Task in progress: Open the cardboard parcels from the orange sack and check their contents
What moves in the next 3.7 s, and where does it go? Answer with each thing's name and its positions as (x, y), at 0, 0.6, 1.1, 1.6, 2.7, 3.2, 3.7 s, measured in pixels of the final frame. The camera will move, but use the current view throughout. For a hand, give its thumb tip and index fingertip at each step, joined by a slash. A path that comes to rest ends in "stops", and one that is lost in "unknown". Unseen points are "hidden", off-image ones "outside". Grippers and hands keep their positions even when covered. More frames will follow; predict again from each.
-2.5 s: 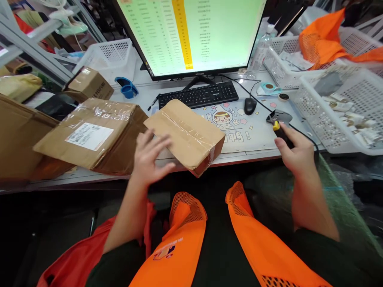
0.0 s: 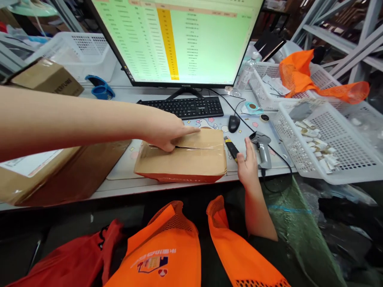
small cardboard box with red printed side: (181, 155) (192, 155) (193, 157) (186, 152) (194, 169) (184, 155) (171, 146)
yellow and black utility knife: (232, 148) (227, 155) (258, 143) hidden hidden (237, 161) (237, 161)
white product box with black logo: hidden hidden hidden (190, 140) (192, 159) (172, 156) (177, 134)
left hand: (174, 145)/(197, 128) (186, 137)/(190, 131) (185, 131)/(188, 128) (176, 107)/(170, 113) unknown
right hand: (233, 153)/(240, 137) (232, 167)/(228, 150) (261, 143)/(261, 139) (202, 168)/(202, 152) (253, 157)/(247, 153) (199, 146)/(213, 146) (157, 127)/(169, 127)

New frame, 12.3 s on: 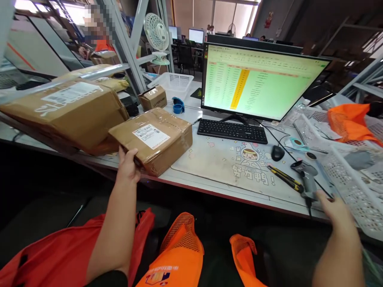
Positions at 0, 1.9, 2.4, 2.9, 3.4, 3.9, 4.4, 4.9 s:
yellow and black utility knife: (285, 179) (285, 179) (285, 179) (285, 179) (296, 179) (248, 197) (295, 187) (254, 193)
flat taped cardboard parcel with white label: (156, 140) hidden hidden (201, 154) (219, 160) (216, 158) (219, 160) (197, 158)

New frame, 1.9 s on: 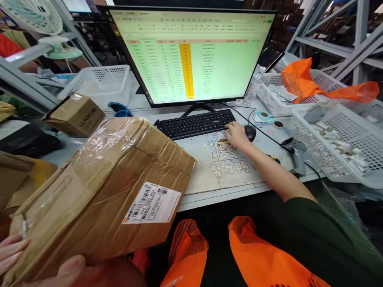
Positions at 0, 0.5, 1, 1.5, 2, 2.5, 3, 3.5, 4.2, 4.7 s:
yellow and black utility knife: (275, 159) (275, 159) (275, 159) (275, 161) (241, 227) (284, 184) (245, 206) (219, 182) (198, 253) (231, 189)
flat taped cardboard parcel with white label: hidden hidden (167, 178) (189, 182) (185, 182) (189, 182) (158, 195) (152, 203) (167, 228) (157, 205)
right hand: (227, 132)/(225, 127) (197, 139)/(193, 134) (220, 169)/(207, 158) (270, 165)/(276, 156) (236, 221)/(232, 192) (273, 182)/(272, 165) (239, 206)/(233, 186) (220, 165)/(197, 171) (200, 250)/(195, 216) (224, 191)/(225, 176)

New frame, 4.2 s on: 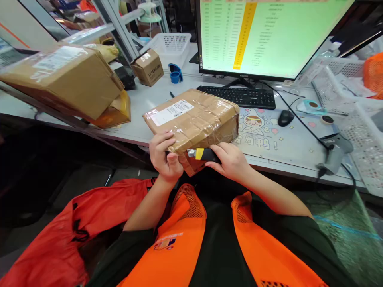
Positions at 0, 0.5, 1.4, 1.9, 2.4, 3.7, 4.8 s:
yellow and black utility knife: (205, 155) (245, 139) (228, 141) (227, 123) (224, 124) (196, 150) (188, 151)
flat taped cardboard parcel with white label: (193, 125) (186, 127) (182, 122) (181, 114) (178, 108) (175, 113) (175, 114)
left hand: (171, 158)/(175, 142) (189, 163)/(177, 157) (191, 153)/(179, 155) (189, 139)/(173, 143) (181, 123)/(165, 128) (176, 144)/(160, 145) (166, 143)/(162, 130)
right hand: (205, 165)/(208, 149) (237, 145)/(242, 140) (226, 143)/(226, 146) (225, 126)/(226, 120) (216, 120)/(216, 127) (199, 153)/(192, 150) (190, 155)/(185, 153)

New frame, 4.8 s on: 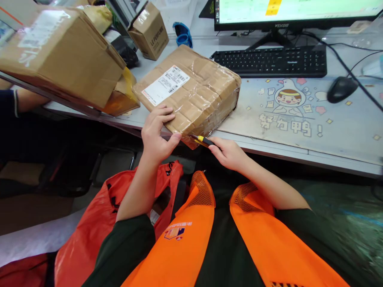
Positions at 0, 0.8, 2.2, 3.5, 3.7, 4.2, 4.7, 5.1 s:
yellow and black utility knife: (206, 141) (198, 151) hidden hidden hidden hidden (280, 111) (248, 152)
flat taped cardboard parcel with white label: (189, 94) (191, 89) (187, 92) (189, 102) (194, 101) (197, 99) (204, 95) (211, 95)
left hand: (181, 134)/(174, 117) (158, 124)/(161, 108) (184, 143)/(170, 116) (191, 144)/(189, 150) (197, 145)/(200, 139) (199, 149)/(199, 133) (211, 136)/(216, 130) (211, 139)/(216, 131)
right hand: (208, 146)/(202, 142) (198, 155)/(198, 149) (185, 134)/(178, 119) (208, 128)/(200, 123) (203, 127)/(203, 126) (226, 129)/(218, 115) (280, 119)/(288, 116) (250, 161)/(250, 148)

